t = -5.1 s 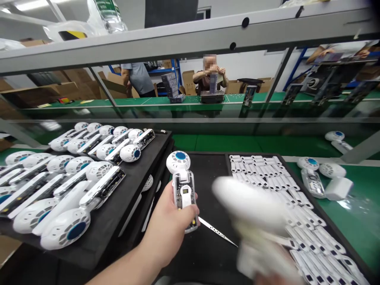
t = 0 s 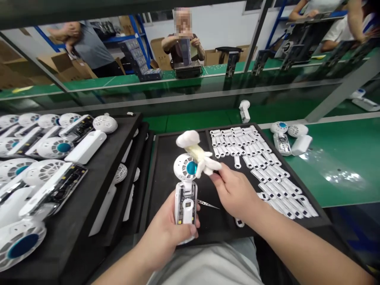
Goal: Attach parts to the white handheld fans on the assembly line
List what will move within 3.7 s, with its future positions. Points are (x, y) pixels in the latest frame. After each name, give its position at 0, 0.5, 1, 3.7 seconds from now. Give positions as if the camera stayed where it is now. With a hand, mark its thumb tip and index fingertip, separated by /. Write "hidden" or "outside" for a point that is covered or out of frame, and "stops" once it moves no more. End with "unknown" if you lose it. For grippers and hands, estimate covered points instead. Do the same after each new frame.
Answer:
cloth-wrapped mallet with black handle: (198, 154) (195, 180) (192, 209) (197, 184)
white handheld fan: (186, 192) (168, 176) (148, 168) (189, 116)
white handheld fan: (39, 207) (39, 207) (39, 207) (89, 139)
small white cover plate: (188, 211) (181, 198) (162, 182) hidden
left hand: (200, 229)/(194, 205) (188, 203)/(172, 173) (147, 174)/(160, 168) (111, 163)/(109, 147)

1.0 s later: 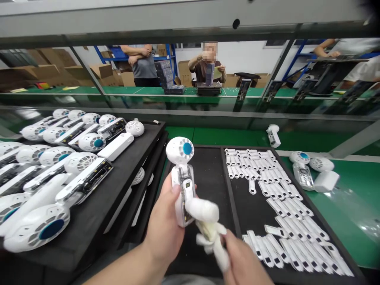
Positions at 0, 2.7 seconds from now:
cloth-wrapped mallet with black handle: (208, 227) (218, 201)
white handheld fan: (182, 176) (218, 133)
white handheld fan: (68, 198) (138, 141)
left hand: (178, 181)/(185, 178) (145, 164)/(143, 149)
right hand: (235, 254)/(218, 244) (222, 212)/(224, 203)

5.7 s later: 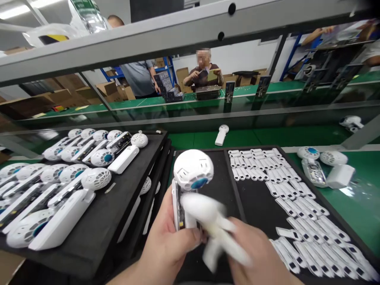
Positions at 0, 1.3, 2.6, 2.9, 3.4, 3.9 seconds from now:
cloth-wrapped mallet with black handle: (215, 227) (230, 197) stops
white handheld fan: (188, 194) (195, 202) (159, 202) (167, 202) (187, 197) (198, 202)
small white cover plate: hidden (203, 222) (176, 212) stops
small white cover plate: hidden hidden hidden (252, 187) (235, 206) (211, 219)
left hand: (199, 228)/(193, 194) (198, 231)/(196, 200) (170, 220)/(166, 203) (178, 228)/(177, 204) (197, 240)/(194, 202) (207, 239)/(201, 195)
right hand: (226, 240)/(225, 254) (205, 225)/(205, 213) (247, 178)/(245, 177) (255, 191)/(256, 192) (244, 210)/(240, 203) (209, 218)/(213, 210)

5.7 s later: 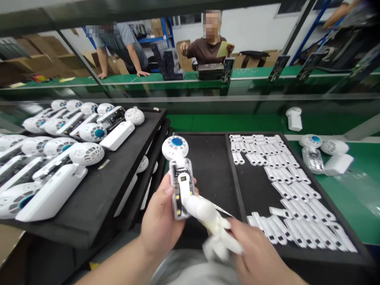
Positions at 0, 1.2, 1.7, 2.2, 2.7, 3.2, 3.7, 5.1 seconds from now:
cloth-wrapped mallet with black handle: (213, 224) (227, 175) (226, 173) (226, 173) (226, 173) (224, 173) (224, 173) (228, 178)
white handheld fan: (180, 174) (201, 194) (198, 146) (193, 133) (218, 152) (211, 107) stops
white handheld fan: (122, 131) (122, 131) (122, 131) (122, 131) (122, 131) (122, 131) hidden (180, 170)
small white cover plate: (185, 188) (196, 194) hidden hidden (209, 137) hidden hidden hidden
small white cover plate: hidden hidden hidden hidden hidden hidden (251, 158) (193, 187)
left hand: (175, 181)/(182, 171) (204, 193)/(203, 190) (204, 139)/(197, 139) (201, 125)/(196, 119) (219, 125)/(207, 125) (180, 90)/(170, 78) unknown
right hand: (229, 233)/(224, 241) (242, 186)/(241, 190) (245, 185)/(241, 188) (244, 184)/(240, 187) (242, 185)/(239, 187) (249, 178)/(246, 174) (257, 165)/(254, 163) (243, 186)/(243, 184)

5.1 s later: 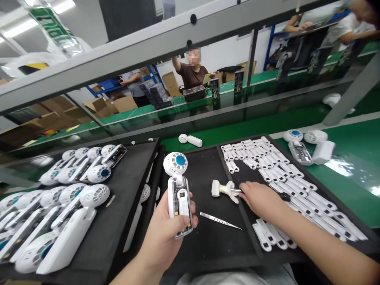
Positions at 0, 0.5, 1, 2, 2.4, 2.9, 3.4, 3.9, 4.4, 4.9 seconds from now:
cloth-wrapped mallet with black handle: (225, 189) (203, 202) (214, 193) (232, 179) (223, 184) stops
metal tweezers: (220, 220) (220, 220) (220, 220) (220, 220) (205, 221) (210, 181) (226, 244) (228, 248) (229, 249) (232, 251)
white handheld fan: (178, 192) (170, 179) (164, 181) (196, 184) (187, 186) (211, 222) (212, 223) (213, 222) (214, 221) (219, 223)
small white cover plate: (184, 204) (180, 194) (176, 194) (192, 194) (186, 197) (212, 242) hidden hidden hidden hidden
left hand: (192, 216)/(190, 195) (195, 210)/(187, 189) (169, 192)/(177, 180) (194, 181)/(198, 184) (195, 198)/(188, 186) (219, 253)/(214, 242) (219, 249)/(219, 256) (221, 249)/(219, 256) (220, 254)/(222, 257) (224, 254)/(223, 260)
right hand: (241, 194)/(242, 192) (221, 219)/(216, 228) unknown

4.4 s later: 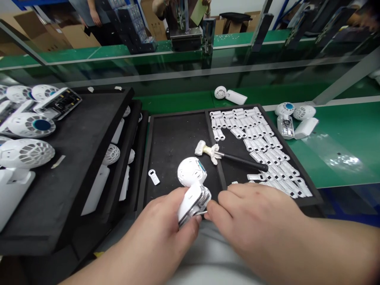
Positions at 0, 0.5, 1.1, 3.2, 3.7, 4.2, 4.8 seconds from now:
metal tweezers: (203, 212) (207, 214) (214, 217) (196, 185) stops
white handheld fan: (193, 192) (197, 193) (201, 195) (149, 77) stops
white handheld fan: (47, 114) (47, 114) (47, 114) hidden (48, 107) (97, 124) (171, 155)
small white cover plate: hidden hidden hidden (237, 145) (222, 153) (197, 168) (173, 171)
left hand: (194, 219)/(196, 222) (198, 219)/(197, 224) (203, 219)/(199, 226) unknown
right hand: (230, 220)/(224, 224) (235, 224)/(229, 228) (237, 224)/(232, 231) (247, 147)/(237, 144) unknown

